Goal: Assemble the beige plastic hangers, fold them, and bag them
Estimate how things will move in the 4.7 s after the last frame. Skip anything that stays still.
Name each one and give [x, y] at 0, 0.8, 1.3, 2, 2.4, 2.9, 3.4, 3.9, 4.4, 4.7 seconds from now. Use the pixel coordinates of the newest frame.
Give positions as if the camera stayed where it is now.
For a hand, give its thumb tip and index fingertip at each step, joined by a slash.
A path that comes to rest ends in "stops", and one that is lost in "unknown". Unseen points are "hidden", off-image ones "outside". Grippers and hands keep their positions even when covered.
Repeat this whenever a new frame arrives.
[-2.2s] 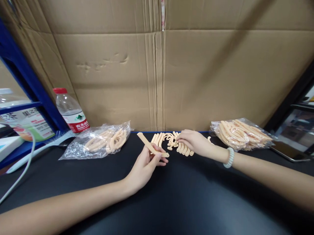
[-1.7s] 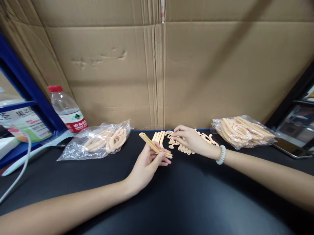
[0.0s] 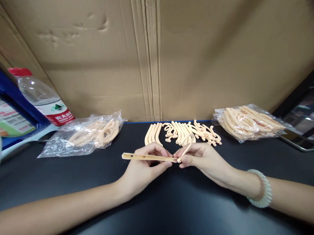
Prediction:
beige plastic hanger arm: [150, 157] [152, 171] [152, 168] [153, 164] [155, 168] [152, 153] [147, 152] [144, 151] [141, 150] [141, 150]
beige plastic hanger hook: [186, 151] [184, 147] [185, 152] [185, 154] [186, 154] [181, 143] [170, 141] [173, 140] [170, 137] [168, 139]
beige plastic hanger arm: [178, 133] [178, 133] [178, 133] [178, 133] [178, 133] [178, 133] [178, 133] [178, 132] [191, 128] [183, 123]
left hand: [174, 162]/[167, 160] [174, 167]/[169, 170] [177, 171]/[170, 173] [177, 170]/[167, 170] [176, 171]/[170, 173] [175, 167]/[168, 163] [173, 158]/[170, 162] [171, 157]/[171, 157] [172, 159]/[167, 157] [172, 157]/[167, 156]
right hand: [179, 159]/[178, 158] [178, 163]/[179, 163] [177, 166]/[180, 167] [176, 164]/[181, 169] [175, 165]/[181, 169] [177, 158]/[175, 162] [183, 144]/[179, 144] [178, 143]/[175, 144] [196, 124]/[192, 122] [190, 137]/[191, 136]

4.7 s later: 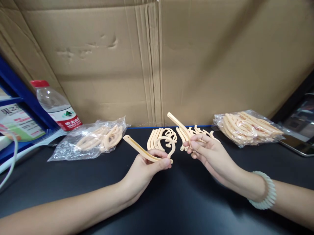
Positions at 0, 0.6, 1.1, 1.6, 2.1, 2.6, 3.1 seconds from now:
beige plastic hanger arm: [145, 153] [149, 156] [150, 156] [149, 157] [147, 155] [163, 171] [158, 175]
beige plastic hanger hook: [170, 143] [165, 156] [167, 157] [170, 151] [171, 139] [201, 160] [180, 152]
beige plastic hanger arm: [183, 128] [189, 144] [191, 147] [186, 149] [195, 159] [217, 176] [204, 171]
left hand: [173, 161]/[169, 159] [176, 167]/[172, 164] [177, 169]/[173, 167] [177, 168]/[169, 167] [167, 158]/[163, 157] [165, 170]/[155, 166] [153, 172]/[150, 173]
right hand: [190, 141]/[191, 140] [178, 161]/[181, 157] [178, 164]/[179, 160] [175, 168]/[181, 166] [195, 150]/[200, 148] [212, 177]/[217, 175] [209, 171]/[209, 174]

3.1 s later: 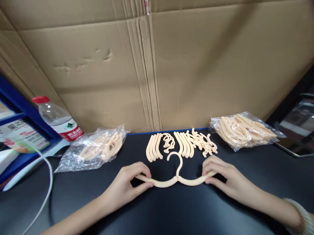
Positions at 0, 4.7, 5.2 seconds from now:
beige plastic hanger arm: [157, 183] [158, 192] [156, 191]
beige plastic hanger arm: [197, 182] [201, 207] [202, 208]
left hand: [152, 181]/[150, 182] [147, 188]/[153, 190] [142, 165]/[145, 161]

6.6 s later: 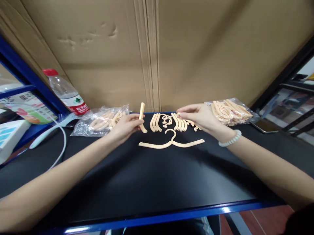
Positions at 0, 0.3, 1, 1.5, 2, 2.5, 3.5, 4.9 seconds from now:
beige plastic hanger arm: [141, 119] [153, 142] [148, 151] [150, 154] [152, 158] [149, 146] [144, 146] [147, 149]
beige plastic hanger hook: [176, 119] [184, 130] [182, 137] [179, 138] [179, 139] [178, 136] [162, 134] [162, 145]
beige plastic hanger arm: [175, 120] [175, 120] [175, 120] [175, 120] [175, 120] [175, 120] [174, 121] [183, 136]
left hand: [145, 123]/[147, 121] [161, 143]/[157, 143] [165, 155]/[162, 153] [166, 155]/[164, 154] [167, 156]/[165, 156] [167, 152]/[161, 152] [167, 151]/[164, 151] [169, 155]/[168, 157]
right hand: [178, 115]/[178, 112] [183, 131]/[184, 128] [172, 150]/[171, 148] [172, 154]/[170, 151] [170, 155]/[171, 152] [171, 150]/[169, 151] [174, 128]/[172, 130] [173, 153]/[171, 149]

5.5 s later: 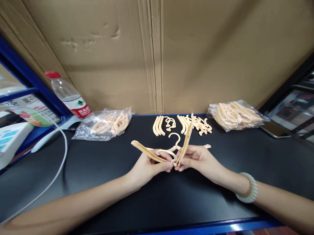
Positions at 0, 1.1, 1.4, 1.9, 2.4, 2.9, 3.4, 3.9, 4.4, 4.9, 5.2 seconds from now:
beige plastic hanger arm: [152, 155] [151, 156] [150, 155] [147, 150] [164, 160] [162, 153] [162, 147] stops
beige plastic hanger hook: [168, 152] [169, 155] [172, 147] [165, 135] [192, 143] [180, 136] [178, 132] stops
beige plastic hanger arm: [186, 144] [187, 146] [183, 146] [192, 148] [201, 155] [195, 151] [192, 145] stops
left hand: [176, 166]/[174, 164] [177, 167]/[175, 167] [176, 164]/[172, 164] [164, 151]/[159, 152] [156, 157]/[155, 160] [154, 152]/[154, 155] [151, 144]/[156, 145] [150, 145]/[156, 143] [148, 141]/[151, 140] [151, 145]/[155, 144] [151, 145]/[155, 144]
right hand: [179, 162]/[176, 158] [177, 162]/[176, 160] [175, 167]/[175, 163] [194, 149]/[197, 145] [203, 154]/[206, 152] [198, 150]/[203, 150] [197, 143]/[198, 143] [198, 143]/[198, 143] [200, 138]/[199, 137] [199, 141]/[196, 139] [199, 140]/[196, 140]

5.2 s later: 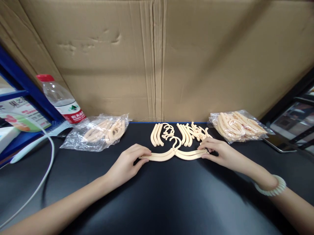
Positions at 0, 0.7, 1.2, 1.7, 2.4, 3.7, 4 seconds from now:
beige plastic hanger arm: [152, 135] [152, 135] [152, 135] [152, 135] [151, 133] [141, 129] [147, 146]
beige plastic hanger hook: [167, 127] [167, 127] [167, 127] [167, 127] [167, 127] [175, 121] [161, 124]
left hand: [148, 158]/[152, 157] [145, 152]/[148, 152] [144, 151]/[146, 151] [147, 140]/[148, 135] [154, 130]/[152, 126] [142, 125]/[144, 124] [152, 141]/[150, 141]
right hand: [201, 154]/[198, 153] [205, 148]/[200, 148] [205, 145]/[202, 147] [188, 134]/[185, 136] [171, 129]/[170, 131] [149, 117]/[150, 115] [168, 127]/[166, 129]

